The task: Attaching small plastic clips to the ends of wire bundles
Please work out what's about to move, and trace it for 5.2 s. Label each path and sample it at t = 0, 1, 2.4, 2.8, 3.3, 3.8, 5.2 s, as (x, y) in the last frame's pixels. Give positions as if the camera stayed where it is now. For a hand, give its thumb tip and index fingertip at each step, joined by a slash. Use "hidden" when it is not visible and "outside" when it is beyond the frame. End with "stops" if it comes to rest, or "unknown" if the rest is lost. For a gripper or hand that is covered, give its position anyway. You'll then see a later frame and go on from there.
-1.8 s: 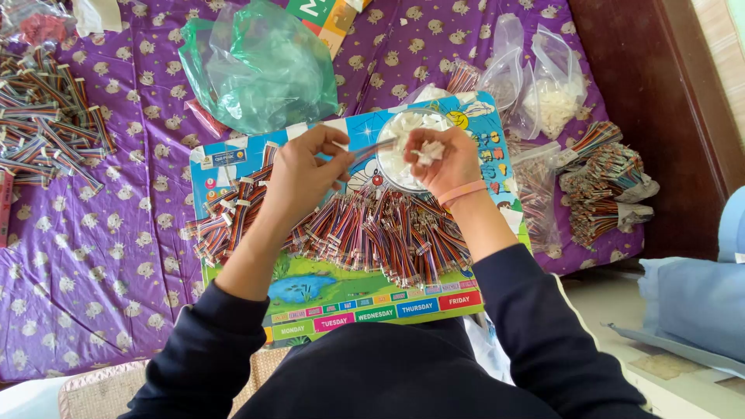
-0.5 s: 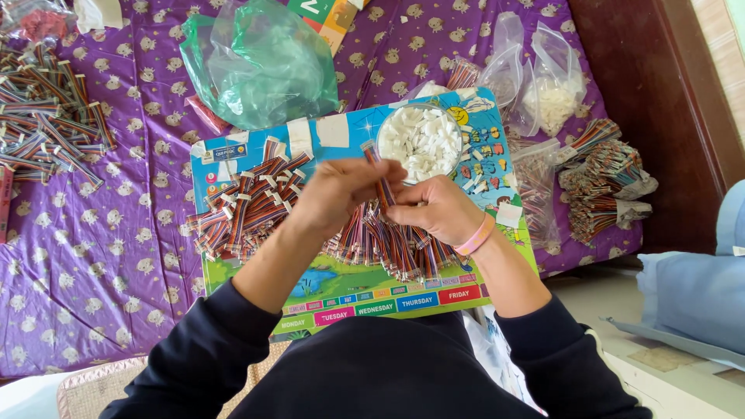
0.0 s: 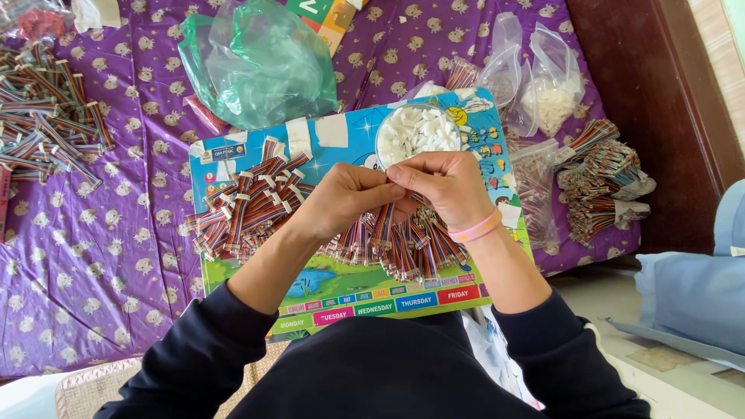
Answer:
multicolored wire bundle: (389, 207) (374, 207) (359, 212) (360, 213) (373, 204) (377, 204) (361, 203)
small white plastic clip: hidden (395, 187) (404, 196) (402, 199) (404, 191) (399, 198) (379, 199)
left hand: (406, 188)/(412, 198) (391, 198)/(399, 204) (392, 210)/(395, 210) (392, 210)/(394, 212) (387, 202)/(394, 211) (382, 197)/(390, 204) (363, 197)/(359, 207)
right hand: (384, 171)/(383, 173) (410, 190)/(399, 179) (416, 197)/(405, 187) (406, 201)/(402, 193) (407, 198)/(405, 190) (399, 203)/(399, 195) (381, 205)/(374, 204)

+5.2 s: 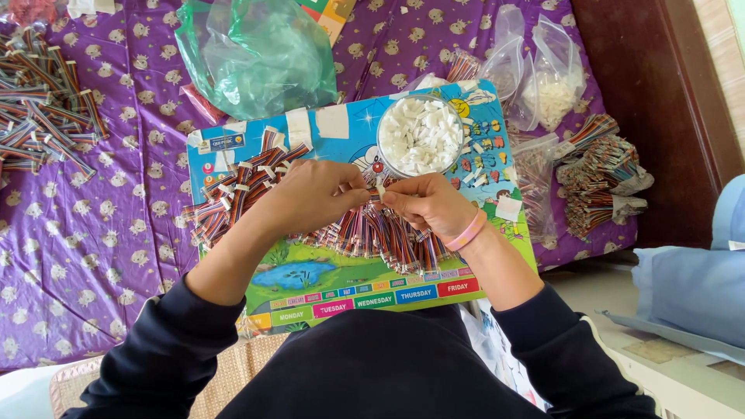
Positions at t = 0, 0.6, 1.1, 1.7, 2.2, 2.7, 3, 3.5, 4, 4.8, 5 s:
multicolored wire bundle: (363, 194) (370, 185) (370, 186) (370, 185) (286, 178) hidden hidden hidden hidden hidden hidden
multicolored wire bundle: hidden hidden hidden hidden (436, 200) (433, 180) (415, 187) (408, 208) (409, 186) (405, 176) (401, 176)
left hand: (365, 188)/(361, 199) (370, 189)/(364, 196) (371, 191)/(365, 196) (375, 191)/(370, 197) (298, 176)/(295, 167) (427, 192)/(438, 199) (441, 217)/(440, 203) (386, 173)/(391, 181) (416, 192)/(418, 202) (416, 174)/(425, 180) (404, 153)/(417, 159)
right hand: (383, 196)/(376, 195) (385, 190)/(379, 188) (383, 192)/(380, 191) (387, 187)/(384, 187) (445, 210)/(450, 206) (442, 189)/(441, 202) (423, 194)/(427, 205) (436, 225)/(439, 233) (419, 207)/(419, 219) (412, 207)/(414, 220) (417, 204)/(408, 213)

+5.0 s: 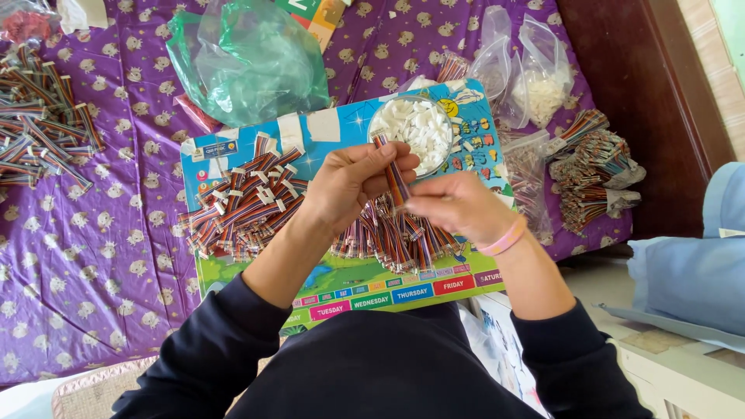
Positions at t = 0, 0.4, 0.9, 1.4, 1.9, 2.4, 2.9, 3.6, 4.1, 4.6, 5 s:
multicolored wire bundle: (391, 173) (397, 213) (381, 194) (376, 206) (374, 213) (365, 208) (364, 208) (367, 207) (375, 199) (374, 198) (380, 197)
small white plastic clip: hidden hidden (401, 165) (408, 189) (413, 196) (408, 194) stops
handful of white plastic clips: hidden hidden (432, 188) (442, 212) (445, 211) (447, 210) (449, 211) (442, 201) (438, 195) stops
left hand: (393, 150)/(406, 156) (414, 190)/(420, 193) (397, 173)/(405, 177) (400, 201)/(408, 203) (406, 207)/(412, 207) (394, 205)/(397, 205) (393, 206)/(395, 205) (392, 204)/(396, 206) (394, 202)/(397, 211) (387, 187)/(393, 200) (386, 195)/(395, 207)
right hand: (409, 200)/(400, 210) (389, 165)/(384, 172) (421, 178)/(405, 166) (410, 198)/(402, 189) (413, 197)/(401, 188) (418, 196)/(404, 185) (418, 197)/(407, 183) (411, 197)/(406, 188) (402, 199)/(400, 191) (409, 194)/(406, 186) (408, 196)/(406, 188)

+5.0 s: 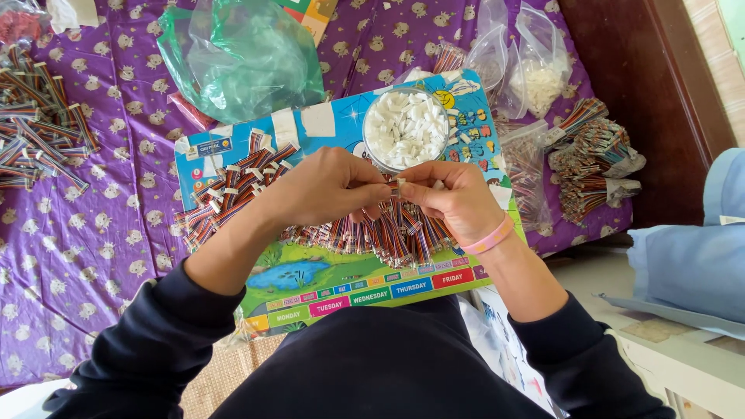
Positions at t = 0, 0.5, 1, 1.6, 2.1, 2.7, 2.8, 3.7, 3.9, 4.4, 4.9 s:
multicolored wire bundle: hidden hidden hidden hidden (405, 197) (403, 170) (404, 172) (391, 203) (395, 211) (391, 215) (386, 212)
small white plastic clip: (400, 184) (392, 185) (385, 184) hidden hidden hidden hidden hidden hidden hidden hidden
left hand: (380, 189)/(389, 201) (377, 184)/(379, 201) (371, 190)/(368, 201) (339, 196)/(339, 200) (407, 209)/(418, 207) (413, 188)/(421, 187) (419, 190)/(428, 189) (407, 166)/(413, 181) (426, 186)/(419, 208) (420, 191)/(414, 215) (414, 187)/(409, 210)
right hand: (403, 190)/(401, 182) (391, 190)/(390, 182) (385, 187)/(384, 182) (404, 214)/(414, 226) (431, 198)/(434, 216) (408, 206)/(403, 217) (408, 204)/(406, 219) (427, 161)/(413, 179) (412, 161)/(404, 167) (404, 171)/(399, 167) (413, 162)/(397, 168)

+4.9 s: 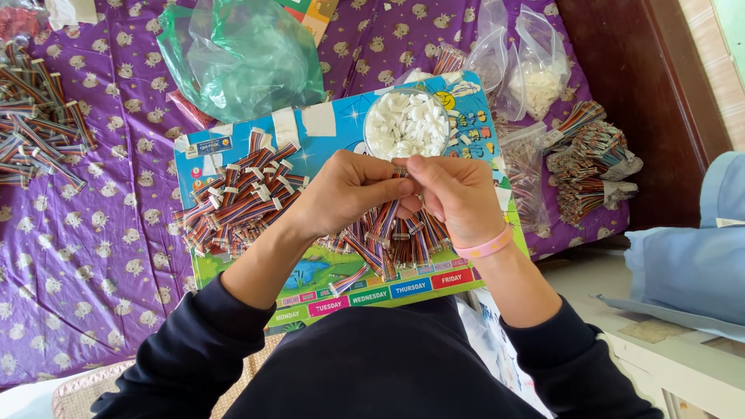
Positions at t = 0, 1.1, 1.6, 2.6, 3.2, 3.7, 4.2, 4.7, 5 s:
multicolored wire bundle: (389, 209) (380, 203) (370, 208) (361, 216) (360, 216) (360, 219) (371, 209) (376, 198) (376, 194)
small white plastic clip: hidden hidden (401, 179) (406, 201) (409, 204) (405, 203) (400, 200) (407, 189) (409, 187)
left hand: (417, 184)/(412, 207) (409, 178)/(413, 185) (394, 190)/(400, 193) (397, 216)/(399, 215) (396, 215)/(398, 214) (395, 213)/(397, 218) (388, 206)/(389, 219) (397, 194)/(405, 210) (383, 177)/(390, 191)
right hand: (415, 160)/(399, 166) (414, 153)/(402, 167) (421, 180)/(407, 168) (420, 201)/(408, 191) (417, 205)/(408, 192) (413, 205)/(408, 197) (400, 204)/(398, 197) (412, 194)/(407, 189) (413, 189)/(408, 184)

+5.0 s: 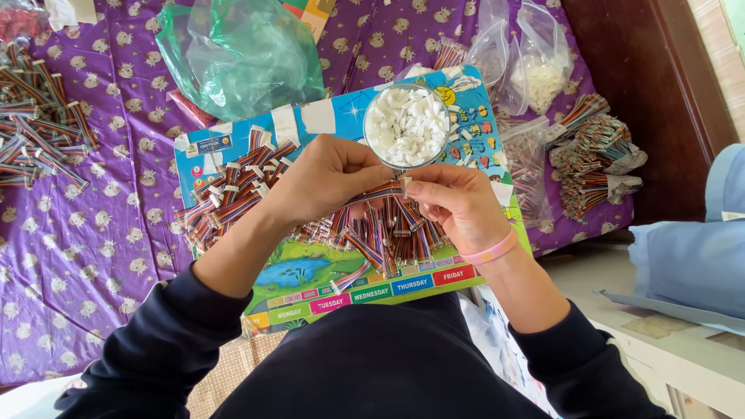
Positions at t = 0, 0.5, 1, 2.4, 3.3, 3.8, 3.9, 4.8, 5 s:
multicolored wire bundle: hidden hidden hidden hidden (388, 167) (392, 209) (389, 209) (387, 216) (383, 215)
left hand: (379, 174)/(387, 189) (387, 186)/(392, 205) (392, 187)/(404, 201) (239, 185)/(240, 182) (394, 159)/(409, 168) (421, 188)/(414, 213) (414, 190)/(410, 210) (413, 194)/(419, 202) (412, 189)/(416, 198)
right hand: (410, 186)/(406, 181) (408, 188)/(404, 180) (409, 185)/(410, 177) (406, 224)/(417, 218) (397, 199)/(388, 210) (399, 161)/(391, 167) (403, 159)/(390, 167) (408, 161)/(401, 167) (400, 160)/(395, 166)

